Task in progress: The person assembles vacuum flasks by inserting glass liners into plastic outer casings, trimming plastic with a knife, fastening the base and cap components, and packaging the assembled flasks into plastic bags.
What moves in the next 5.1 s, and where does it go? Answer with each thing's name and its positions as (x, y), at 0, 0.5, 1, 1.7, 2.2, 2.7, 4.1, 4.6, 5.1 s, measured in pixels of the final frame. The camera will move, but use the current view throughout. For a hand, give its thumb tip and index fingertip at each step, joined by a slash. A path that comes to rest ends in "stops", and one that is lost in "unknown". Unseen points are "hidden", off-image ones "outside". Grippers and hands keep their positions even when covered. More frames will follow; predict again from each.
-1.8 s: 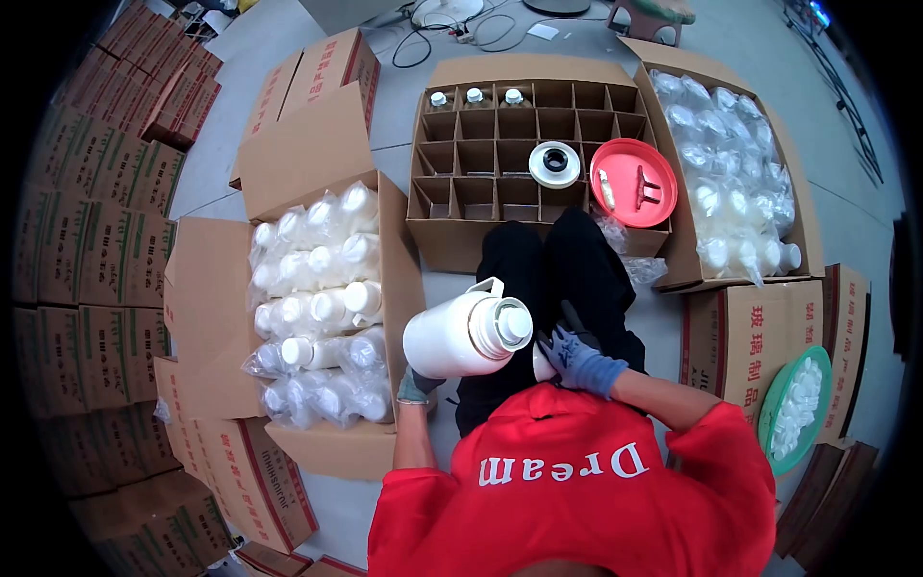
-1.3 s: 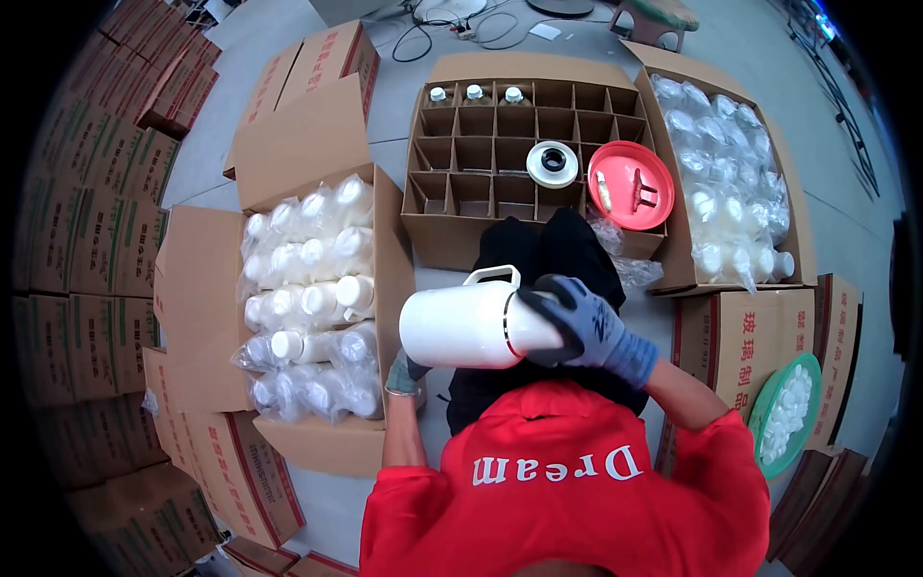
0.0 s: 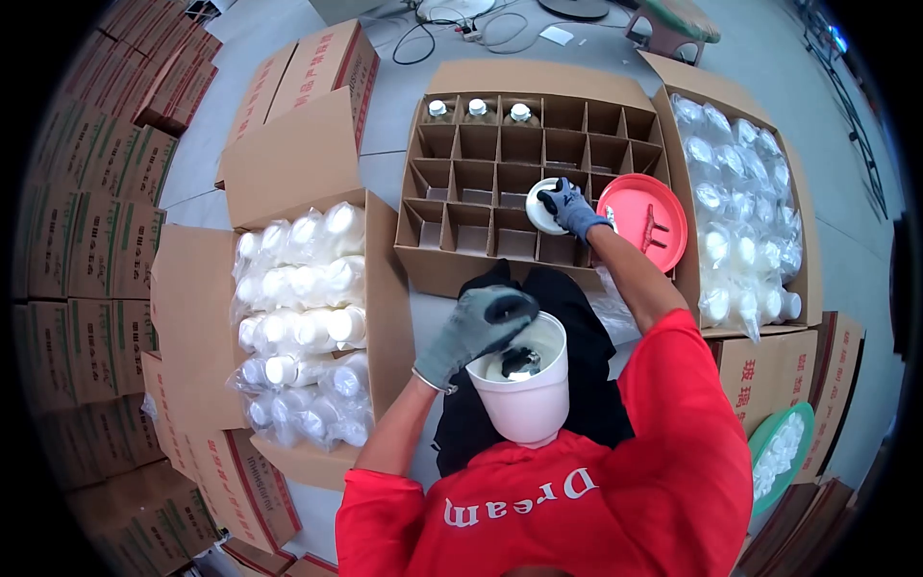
white flask casing with handle: (522, 387) (538, 410) (539, 431) (576, 438) (584, 439) (614, 419) (497, 361) (502, 394) (568, 413)
white cup cap: (535, 439) (537, 468) (537, 481) (509, 452) (513, 466) (555, 464) hidden hidden (457, 463)
white round flask base: (548, 206) (570, 291) (547, 380) (629, 442) (636, 428) (677, 417) (527, 321) (539, 362) (645, 416)
red two-pronged wrench: (652, 229) (652, 229) (652, 229) (652, 229) (652, 229) (652, 229) (641, 282) (637, 407) (623, 353)
left hand: (524, 319)/(523, 296) (563, 323)/(574, 261) (534, 399)/(559, 355) (549, 397)/(556, 368) (539, 408)/(547, 394) (575, 389)/(586, 373) (462, 349)/(463, 335) (454, 368)/(457, 357) (497, 397)/(508, 380)
right hand: (554, 217)/(536, 193) (554, 310)/(546, 234) (539, 340)/(520, 314) (627, 441)/(640, 426) (632, 439)/(641, 403) (628, 401)/(627, 375) (620, 286)/(623, 243) (612, 410)/(600, 386) (610, 351)/(610, 364)

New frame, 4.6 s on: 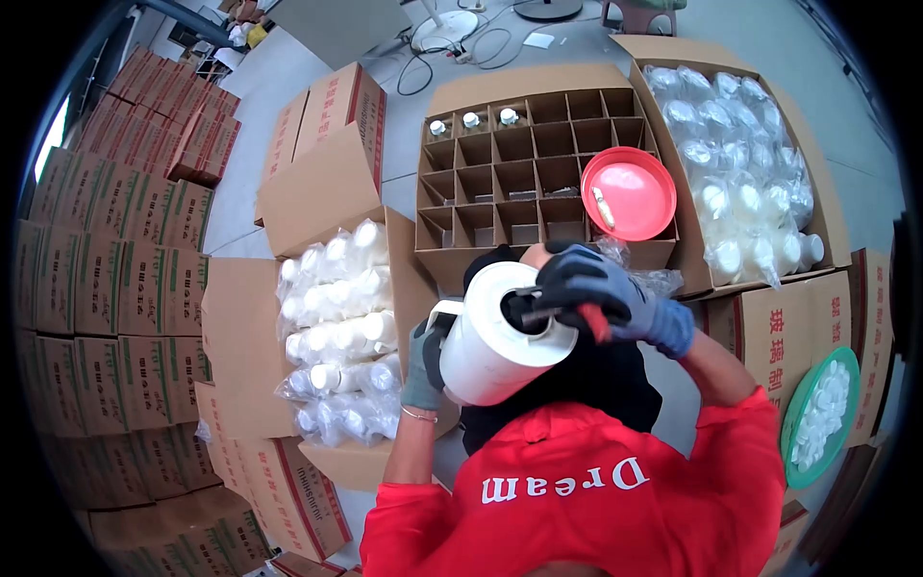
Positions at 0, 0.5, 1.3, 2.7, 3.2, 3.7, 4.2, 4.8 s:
white flask casing with handle: (493, 346) (511, 319) (526, 398) (579, 342) stops
white cup cap: hidden (396, 339) hidden (597, 248) stops
white round flask base: (521, 312) (577, 303) (574, 386) hidden hidden hidden hidden hidden
red two-pronged wrench: (584, 316) (592, 284) (608, 409) hidden hidden (643, 196) stops
clear plastic bag: (656, 283) (656, 283) (656, 283) (667, 180) (626, 123) (671, 120) (646, 137) (569, 274)
left hand: (453, 331)/(456, 322) (460, 323)/(469, 308) (504, 356)/(515, 345) (563, 224)/(570, 174) (603, 161)/(604, 148) (602, 176)/(606, 171) (607, 179)/(589, 151) (548, 382)/(554, 354)
right hand: (567, 327)/(543, 299) (582, 290)/(585, 303) (610, 399)/(576, 378) (687, 144)/(678, 139) (639, 62)/(628, 67) (684, 156)/(707, 140) (625, 171)/(632, 156) (632, 377)/(634, 354)

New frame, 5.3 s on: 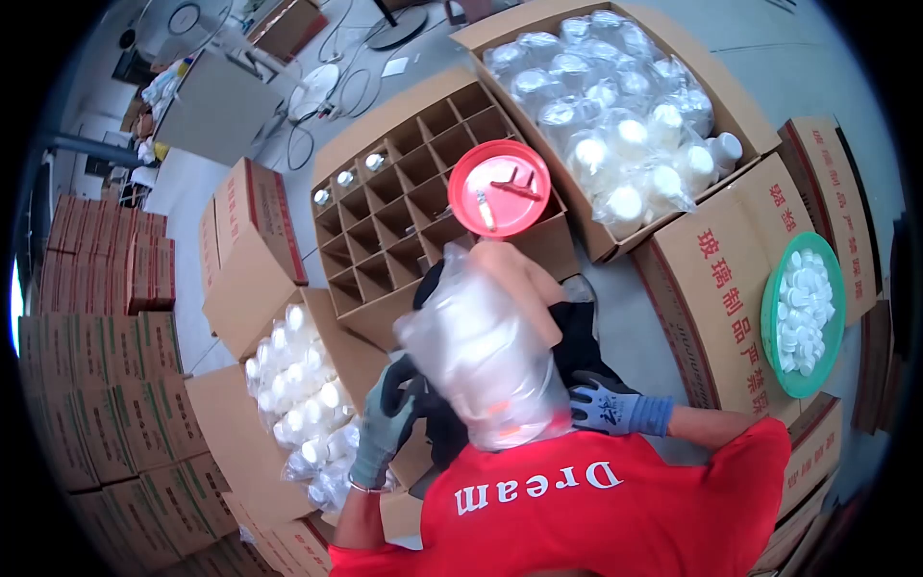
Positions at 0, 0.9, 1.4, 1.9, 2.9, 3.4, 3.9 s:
white flask casing with handle: (493, 378) (572, 74) (668, 84) (725, 145) stops
white cup cap: (464, 320) (594, 123) (640, 47) (758, 115) hidden hidden hidden
white round flask base: hidden (604, 81) (727, 94) hidden hidden hidden hidden
clear plastic bag: (480, 351) (582, 73) (670, 85) (729, 142) stops
pale lavender flask casing with handle: (718, 154) (714, 153) (766, 119) (727, 147) (409, 387) (395, 408) (428, 396)
pale lavender cup cap: (727, 149) (723, 151) (796, 123) (740, 188) (492, 198) (498, 177) (498, 177)
pale lavender round flask base: hidden hidden hidden hidden (393, 362) (389, 393) (375, 360)
left hand: (440, 400)/(433, 381) (544, 111)/(553, 110) (661, 97)/(671, 103) (658, 105)/(672, 127) (360, 366)/(376, 355) (327, 386)/(346, 372) (336, 368)/(356, 357)
right hand: (585, 424)/(577, 422) (709, 152)/(707, 153) (782, 151)/(779, 152) (716, 220)/(724, 208) (483, 224)/(488, 174) (416, 339)/(401, 320) (392, 372)/(375, 354)

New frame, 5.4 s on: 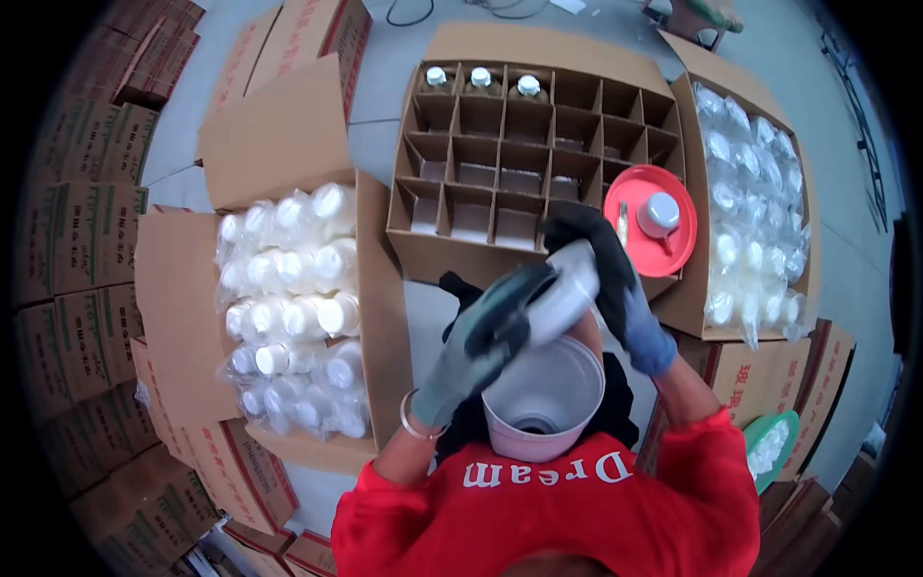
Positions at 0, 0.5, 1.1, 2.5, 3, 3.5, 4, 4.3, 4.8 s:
pale lavender flask casing with handle: (542, 401) (542, 401) (542, 401) (492, 415) (464, 423) (463, 403) (522, 405) (521, 410) (534, 451)
pale lavender round flask base: (555, 296) (532, 201) (563, 190) (563, 190) (563, 190) (563, 190) (563, 190) (550, 192) (549, 301)
glass liner with white stopper: (528, 89) (528, 89) (526, 88) (433, 412) (499, 436) (532, 400) (530, 370) (516, 390) (534, 425)
left hand: (530, 339)/(529, 274) (519, 266)/(551, 236) (478, 221)/(471, 200) (449, 430)/(434, 386) (486, 437)/(488, 402) (464, 414)/(466, 380) (538, 384)/(521, 372) (517, 340)/(501, 307) (546, 375)/(561, 318)
right hand: (576, 276)/(562, 224) (535, 207)/(521, 189) (519, 96)/(521, 74) (588, 465)/(604, 422) (515, 511)/(500, 454) (514, 491)/(545, 425) (593, 278)/(589, 250) (549, 203)/(540, 176) (550, 305)/(526, 267)

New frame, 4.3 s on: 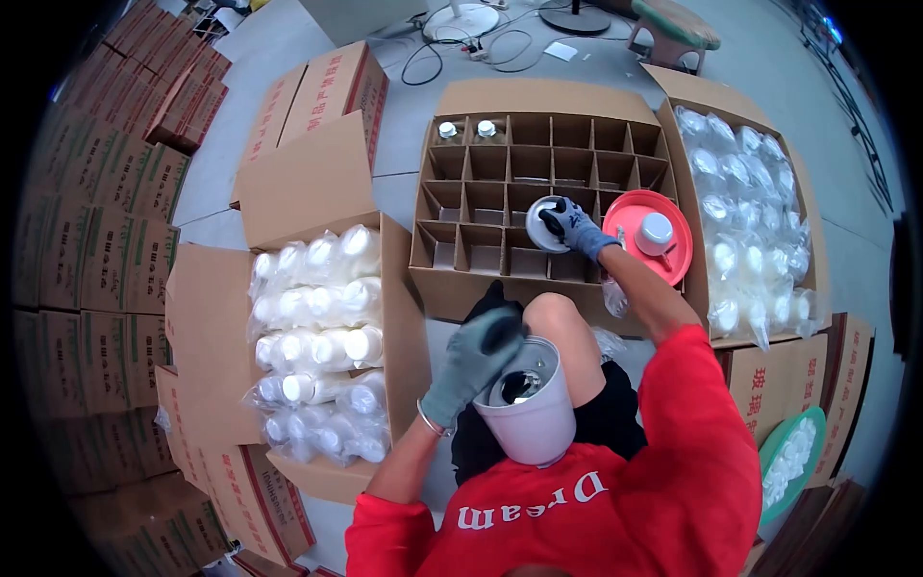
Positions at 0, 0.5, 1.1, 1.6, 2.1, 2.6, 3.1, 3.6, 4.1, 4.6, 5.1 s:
red two-pronged wrench: (665, 258) (665, 258) (665, 258) (665, 258) (665, 258) (665, 258) (665, 258) (665, 258) (665, 258) (665, 258) (646, 243)
pale lavender flask casing with handle: (526, 407) (532, 426) (540, 461) (589, 440) (581, 458) (608, 420) (599, 413) (515, 289) (536, 241) (548, 319) (479, 379)
pale lavender cup cap: (653, 232) (653, 232) (653, 232) (653, 232) (653, 232) (653, 232) (653, 232) (655, 229) (594, 289) hidden hidden
pale lavender round flask base: (551, 224) (539, 294) (541, 407) (634, 393) (632, 432) (656, 396) (649, 373) (485, 207) (476, 205) (498, 260) (501, 344)
glass liner with white stopper: (519, 384) (530, 399) hidden hidden hidden hidden hidden hidden hidden hidden hidden
left hand: (516, 334)/(502, 309) (538, 352)/(542, 295) (531, 448)/(543, 393) (548, 426)/(555, 406) (546, 429)/(559, 411) (555, 413)/(575, 392) (539, 369)/(542, 353) (472, 336)/(481, 306) (532, 290)/(534, 265) (491, 338)/(482, 314) (421, 373)/(427, 363)
right hand: (550, 233)/(540, 209) (540, 298)/(519, 270) (537, 389)/(515, 375) (636, 411)/(628, 383) (630, 405)/(614, 379) (634, 377)/(625, 340) (652, 371)/(639, 324) (647, 248)/(668, 210) (613, 314)/(626, 282) (575, 376)/(561, 333) (648, 250)/(649, 237)

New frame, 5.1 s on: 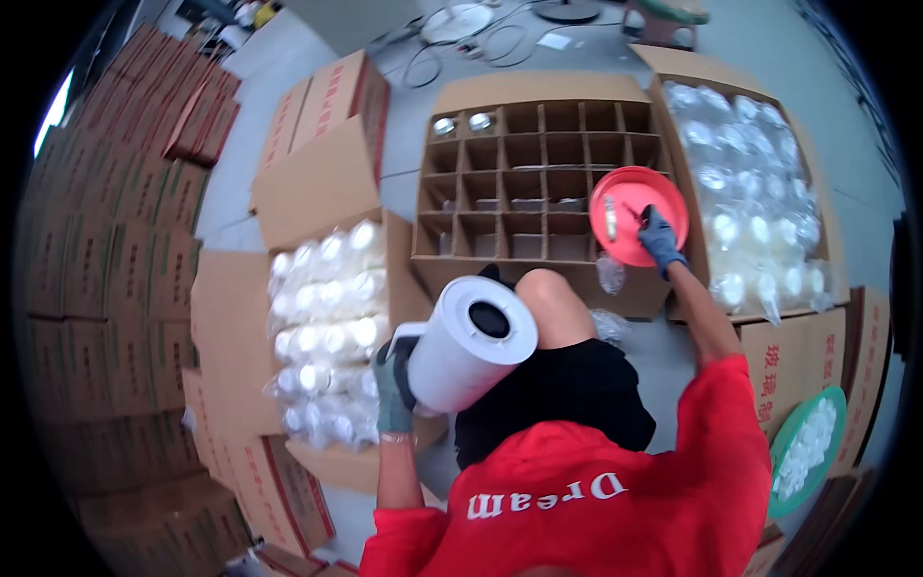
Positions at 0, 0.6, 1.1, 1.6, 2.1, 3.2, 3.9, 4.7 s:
red two-pronged wrench: (639, 218) (491, 275) (552, 328) (511, 384) (533, 404) (649, 226) (656, 205) (656, 205)
pale lavender flask casing with handle: (461, 351) (446, 351) (441, 332) (474, 361) (474, 391) (511, 407) (565, 359) (571, 366)
pale lavender cup cap: hidden hidden (340, 356) hidden hidden (491, 331) (516, 318) (522, 320)
pale lavender round flask base: (487, 319) (481, 327) (512, 318) (502, 328) (518, 368) hidden hidden hidden
left hand: (411, 347)/(417, 338) (418, 330)/(426, 320) (393, 343)/(399, 330) (434, 341)/(444, 327) (453, 353)/(477, 345) (507, 406)/(528, 388) (542, 318)/(521, 290) (524, 289)/(495, 248)
right hand: (643, 225)/(643, 212) (515, 346)/(476, 347) (523, 292)/(510, 292) (516, 372)/(466, 364) (544, 406)/(491, 400) (645, 213)/(650, 208) (798, 226)/(802, 232) (834, 226)/(832, 215)

